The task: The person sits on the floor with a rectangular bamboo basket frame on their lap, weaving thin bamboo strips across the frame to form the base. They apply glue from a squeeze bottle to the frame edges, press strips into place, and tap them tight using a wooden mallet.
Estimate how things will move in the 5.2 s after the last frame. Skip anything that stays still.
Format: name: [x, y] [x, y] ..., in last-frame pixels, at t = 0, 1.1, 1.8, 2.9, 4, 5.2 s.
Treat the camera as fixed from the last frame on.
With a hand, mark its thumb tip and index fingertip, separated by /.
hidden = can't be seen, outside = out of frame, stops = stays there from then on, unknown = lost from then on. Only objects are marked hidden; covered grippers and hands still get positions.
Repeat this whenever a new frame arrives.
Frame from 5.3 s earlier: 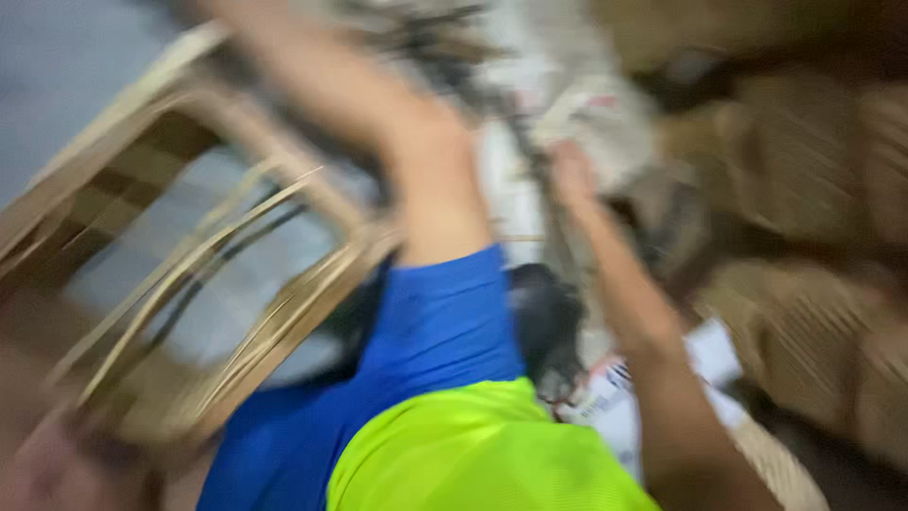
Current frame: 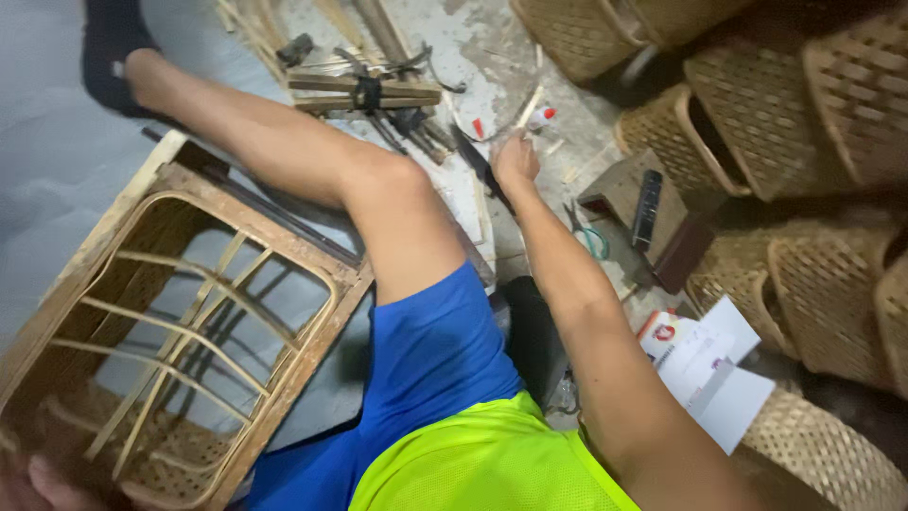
woven bamboo basket in wooden frame: [170, 334] [140, 317] [192, 305] [171, 298] [171, 309] [217, 309]
wide bamboo strip: [526, 114] [129, 363] [188, 351] [137, 353] [131, 366] [111, 358]
yellowish bamboo strip: [182, 331] [182, 331] [182, 331] [182, 331] [182, 331] [203, 296]
left hand: [43, 399]/[19, 390] [240, 385]/[214, 369] [293, 411]/[262, 401] [255, 382]/[261, 392] [148, 233]/[92, 216] unknown
right hand: [493, 135]/[514, 128] [51, 287]/[63, 291] [108, 301]/[135, 305] [101, 314]/[98, 297] [166, 198]/[172, 197] [202, 225]/[216, 229]

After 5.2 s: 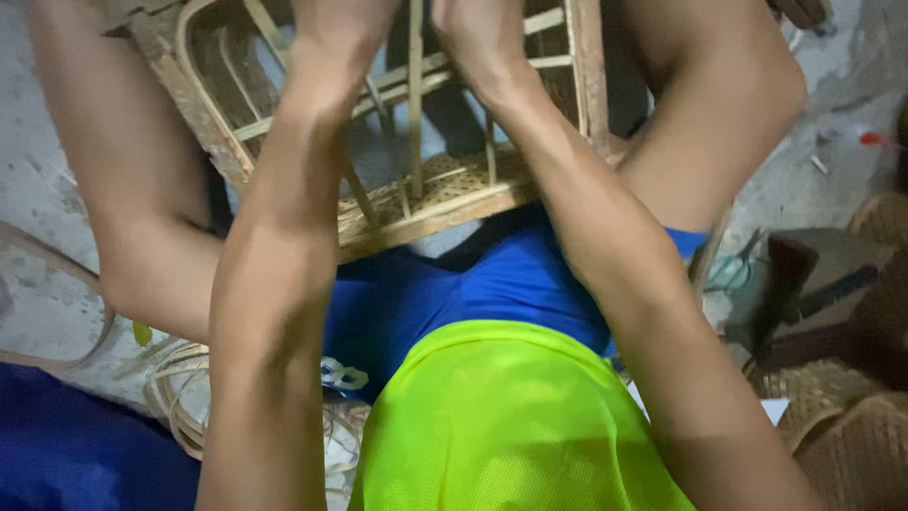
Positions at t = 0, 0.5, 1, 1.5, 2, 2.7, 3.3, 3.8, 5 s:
woven bamboo basket in wooden frame: [397, 99] [381, 75] stops
yellowish bamboo strip: [416, 85] [410, 48] [436, 52] [408, 41] [429, 63] [429, 56] [441, 54] [414, 37] [424, 45]
right hand: outside outside outside outside outside [418, 6]/outside outside outside outside

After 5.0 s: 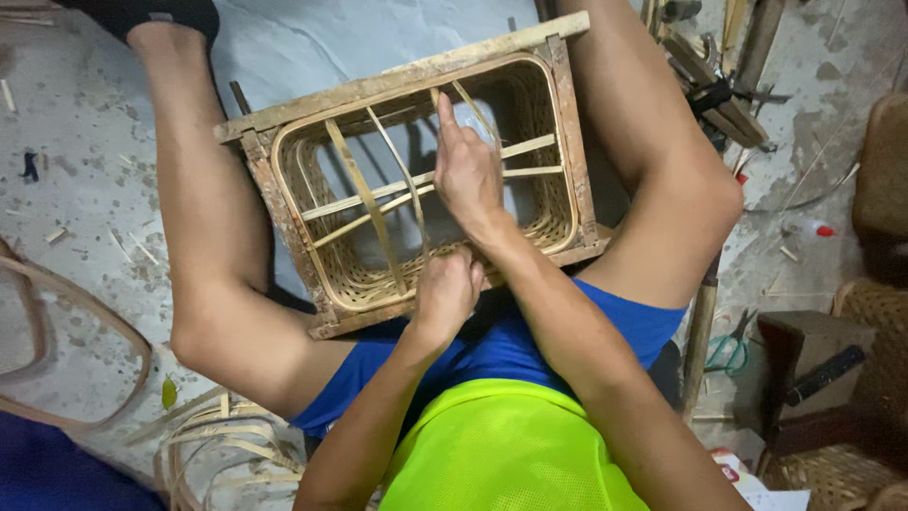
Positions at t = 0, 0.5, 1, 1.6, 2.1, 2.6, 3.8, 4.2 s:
woven bamboo basket in wooden frame: [423, 182] [423, 182] [423, 182] [423, 182] [410, 181] [424, 171] [445, 125] [444, 143]
long flat dark metal bar: hidden hidden hidden [649, 235] [882, 312] [630, 338] [426, 293] [396, 149]
left hand: [478, 263]/[469, 267] [460, 240]/[456, 243] [453, 252]/[455, 265] [384, 267]/[380, 245] [344, 291]/[300, 238] [363, 289]/[326, 234] [371, 242]/[325, 195] [359, 250]/[323, 210]
right hand: [445, 136]/[445, 92] [415, 115]/[424, 94] [417, 109]/[413, 127] [660, 237]/[664, 230] [826, 312]/[872, 295] [561, 321]/[572, 290] [393, 313]/[374, 288] [390, 190]/[354, 179]

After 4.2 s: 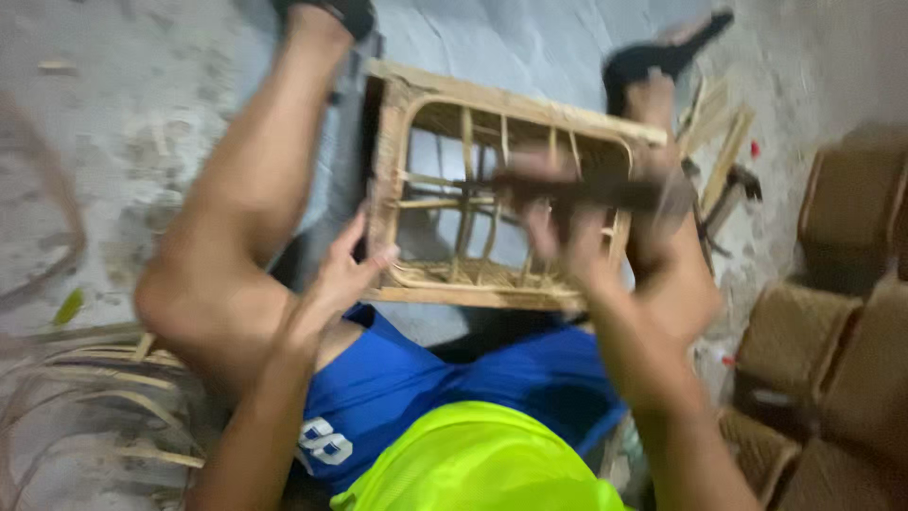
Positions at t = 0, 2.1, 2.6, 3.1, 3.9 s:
woven bamboo basket in wooden frame: [511, 196] [469, 219] [467, 213] [464, 211] [497, 208]
left hand: [396, 251]/[373, 201] [362, 272]/[350, 238] [357, 273]/[349, 239] [354, 268]/[341, 236] [358, 227]/[350, 208]

